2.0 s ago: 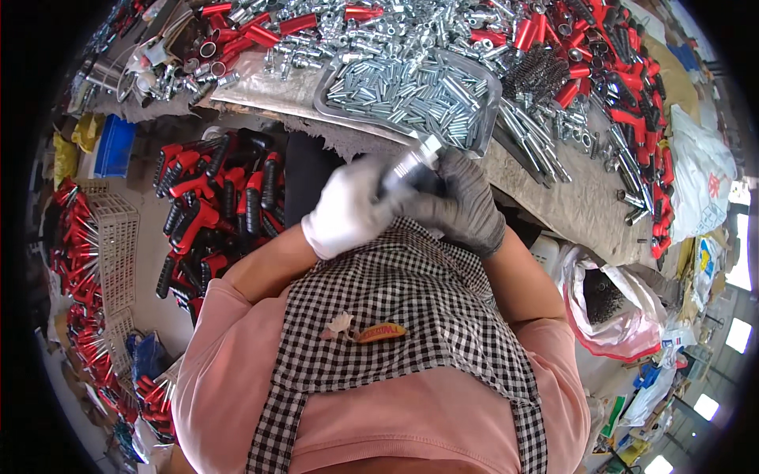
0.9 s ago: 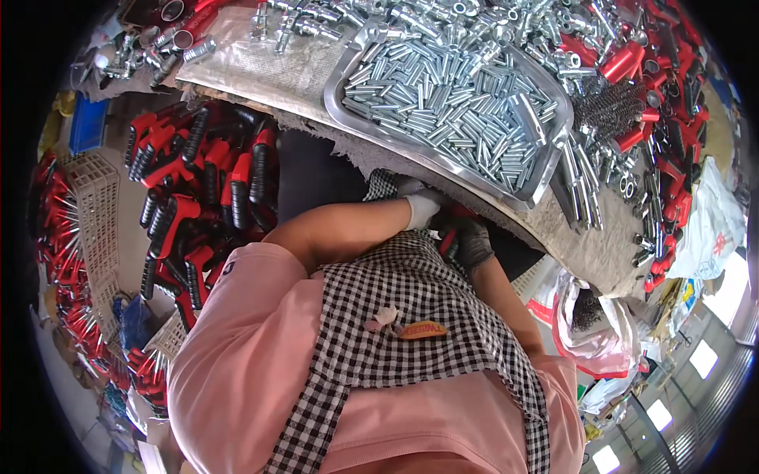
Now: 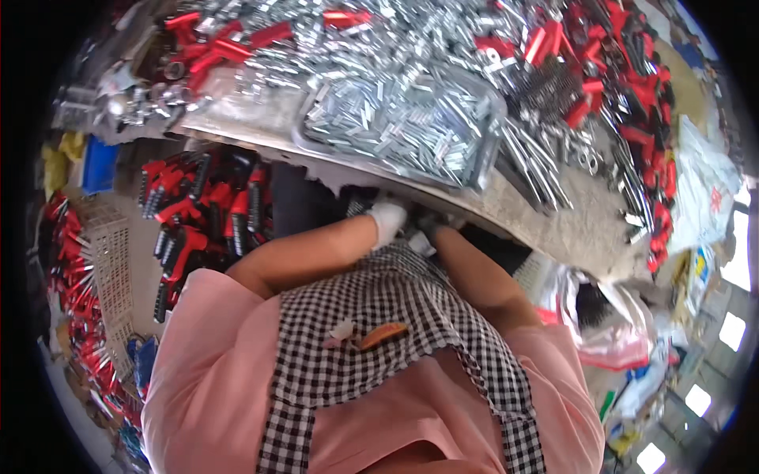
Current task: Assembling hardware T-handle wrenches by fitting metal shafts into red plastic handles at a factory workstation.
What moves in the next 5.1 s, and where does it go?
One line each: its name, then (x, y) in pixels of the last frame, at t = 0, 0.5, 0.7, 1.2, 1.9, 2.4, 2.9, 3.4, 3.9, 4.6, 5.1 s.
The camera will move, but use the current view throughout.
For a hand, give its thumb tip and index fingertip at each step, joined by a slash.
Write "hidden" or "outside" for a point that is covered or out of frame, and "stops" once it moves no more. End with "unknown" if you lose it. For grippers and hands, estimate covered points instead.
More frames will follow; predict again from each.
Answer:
assembled red-handled metal tool: (421, 235) (424, 239) (426, 241) (432, 247) (268, 263) (193, 307) (187, 252) (182, 250) (183, 256) (187, 266) (187, 266)
chrome outer tube: (458, 116) (458, 116) (458, 116) (458, 116) (458, 116) (458, 116) (458, 116) (458, 116) (458, 116) (434, 104) (449, 172)
left hand: (428, 198)/(440, 207) (432, 225)/(435, 221) (427, 237)/(429, 230) (349, 172)/(380, 175) (229, 243)/(248, 236) (178, 288)/(196, 281) (215, 267)/(208, 265) (187, 255)/(169, 248) (432, 155)/(449, 133) (446, 81)/(455, 77) (477, 166)/(475, 160)
right hand: (409, 207)/(415, 195) (398, 202)/(407, 184) (400, 204)/(407, 182) (479, 283)/(453, 252) (333, 272)/(309, 220) (252, 282)/(215, 256) (317, 278)/(295, 245) (341, 274)/(325, 237) (505, 210)/(522, 194) (518, 165)/(531, 160) (506, 227)/(493, 202)

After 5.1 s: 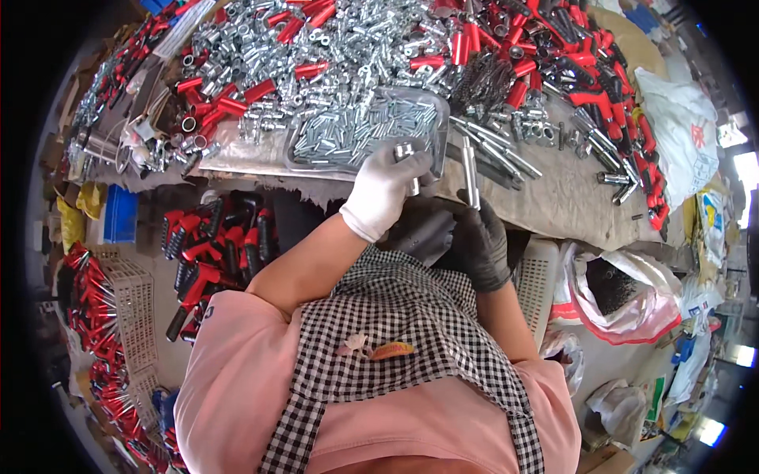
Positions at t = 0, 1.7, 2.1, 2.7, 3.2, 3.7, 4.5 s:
chrome outer tube: (407, 169) (444, 209) (445, 154) (499, 164) (483, 184) (452, 185) (452, 155)
steel inner shaft: (470, 173) (451, 234) (470, 196) (506, 181) (493, 196) (472, 193) (475, 186)
left hand: (425, 155)/(427, 155) (447, 229)/(461, 212) (461, 161)/(468, 160) (522, 144)/(496, 136) (495, 165)/(480, 161) (448, 180)/(436, 166) (345, 35)/(322, 32)
right hand: (472, 204)/(459, 191) (452, 224)/(442, 191) (459, 221)/(450, 191) (495, 194)/(495, 164) (481, 208)/(485, 180) (466, 205)/(466, 187) (472, 197)/(474, 177)

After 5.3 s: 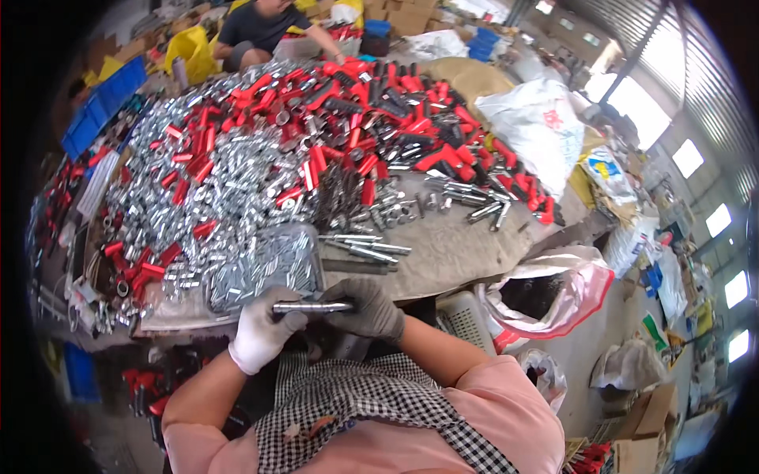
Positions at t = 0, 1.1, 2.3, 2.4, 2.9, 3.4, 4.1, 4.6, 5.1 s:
chrome outer tube: (295, 307) (340, 259) (309, 348) (305, 357) (316, 307) (321, 298) (311, 339) (265, 321) (295, 332)
steel inner shaft: (334, 307) (361, 267) (330, 344) (327, 351) (347, 313) (356, 307) (332, 344) (324, 325) (335, 338)
left hand: (306, 319)/(297, 302) (415, 176)/(412, 171) (304, 360)/(302, 343) (306, 366)/(305, 349) (285, 276)/(283, 250) (294, 264)/(296, 258) (292, 314)/(299, 322) (222, 279)/(230, 286) (255, 298)/(261, 301)
right hand: (333, 320)/(327, 294) (352, 274)/(350, 259) (327, 364)/(312, 320) (320, 368)/(308, 332) (343, 326)/(333, 310) (350, 320)/(345, 302) (329, 355)/(318, 320) (335, 342)/(327, 322) (325, 346)/(323, 306)

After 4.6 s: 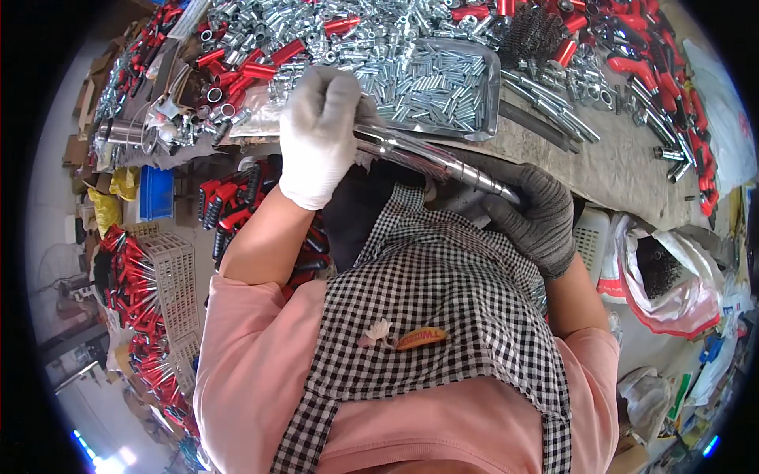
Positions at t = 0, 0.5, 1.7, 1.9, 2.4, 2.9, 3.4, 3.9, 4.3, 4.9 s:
chrome outer tube: (397, 147) (434, 174) (455, 193) (462, 191) (443, 217) (454, 158) (474, 130) (447, 131) (433, 154) (458, 142)
steel inner shaft: (480, 180) (486, 201) (477, 206) (480, 203) (466, 228) (485, 190) (502, 169) (475, 183) (464, 203) (487, 187)
red cylindrical sleeve: (287, 51) (287, 51) (287, 51) (287, 51) (287, 51) (287, 51) (288, 40) (334, 62) (349, 86) (371, 122)
left hand: (348, 79)/(358, 90) (394, 112)/(400, 119) (448, 175)/(444, 179) (450, 194)/(447, 191) (440, 238)/(417, 213) (449, 165)/(466, 111) (291, 45)/(288, 27) (307, 67)/(331, 21) (323, 66)/(362, 47) (370, 141)/(387, 110)
right hand: (481, 207)/(480, 176) (462, 205)/(486, 154) (449, 219)/(458, 186) (453, 213)/(463, 180) (448, 237)/(455, 196) (487, 207)/(480, 162) (498, 194)/(498, 151) (486, 202)/(454, 169) (477, 229)/(445, 191) (491, 218)/(466, 177)

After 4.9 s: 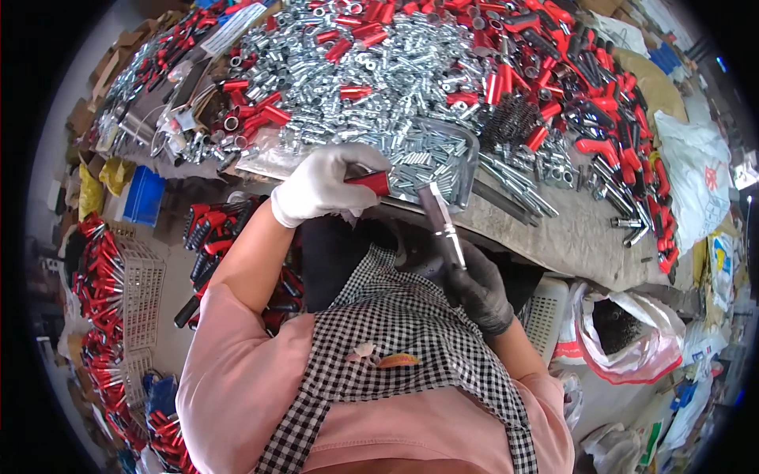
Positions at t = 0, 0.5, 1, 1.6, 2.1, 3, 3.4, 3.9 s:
chrome outer tube: (435, 211) (411, 234) (432, 255) (420, 253) (415, 277) hidden hidden hidden
steel inner shaft: (454, 250) (438, 268) (442, 272) (412, 284) (406, 303) hidden hidden hidden
red cylindrical sleeve: (369, 185) (389, 204) (422, 230) (429, 219) (436, 227) (445, 225) (431, 196) (435, 201)
red and black pistol-grip handle: (600, 149) (600, 149) (600, 149) (600, 149) (600, 149) (600, 149) (600, 126) (612, 145)
small dark coil spring: hidden hidden hidden hidden (580, 173) (472, 217) hidden hidden
left hand: (365, 201)/(383, 177) (405, 174)/(399, 179) (439, 200)/(432, 207) (437, 190)/(451, 194) (443, 257)/(444, 256) (444, 245)/(437, 225) (437, 214)/(426, 202) (441, 221)/(432, 207)
right hand: (456, 274)/(438, 241) (446, 290)/(427, 259) (443, 278)/(420, 253) (420, 284)/(435, 232) (576, 181)/(589, 174) (479, 223)/(471, 201) (574, 132)/(613, 127) (613, 152)/(614, 140)

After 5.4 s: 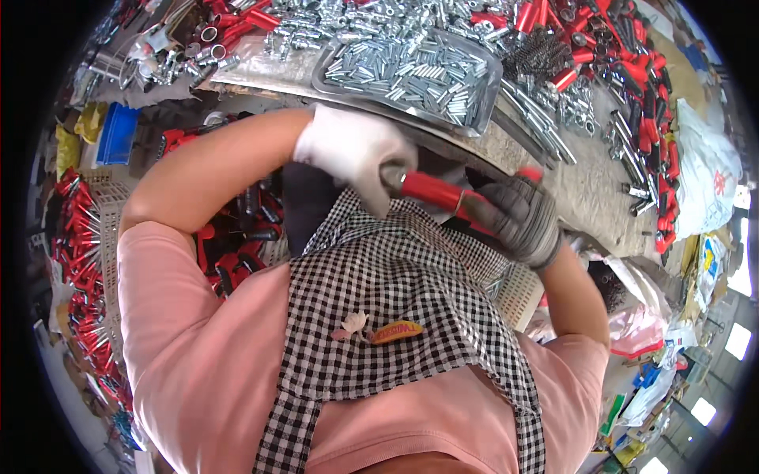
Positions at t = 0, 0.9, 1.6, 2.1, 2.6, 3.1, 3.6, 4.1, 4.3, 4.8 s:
chrome outer tube: (393, 178) hidden hidden (385, 124) (397, 156) (414, 160) (426, 154) (426, 142) (427, 160) (401, 180)
red cylindrical sleeve: (429, 190) (422, 207) (404, 155) hidden hidden hidden hidden hidden hidden hidden
red and black pistol-grip handle: (489, 211) (471, 222) (460, 191) (345, 173) (329, 183) hidden hidden hidden hidden (312, 172)
left hand: (385, 198)/(404, 174) (390, 202)/(390, 193) (374, 128)/(374, 116) (382, 123)/(391, 143) (408, 168)/(412, 169) (418, 177)/(427, 171) (441, 173)/(462, 129) (437, 161)/(429, 136) (432, 182)/(425, 144) (420, 203)/(417, 175)
right hand: (474, 228)/(473, 188) (459, 234)/(451, 211) (438, 209)/(437, 155) (458, 158)/(463, 120) (572, 102)/(589, 93) (588, 101)/(595, 101) (450, 154)/(439, 136) (585, 97)/(602, 105) (578, 97)/(589, 106) (434, 186)/(420, 157)

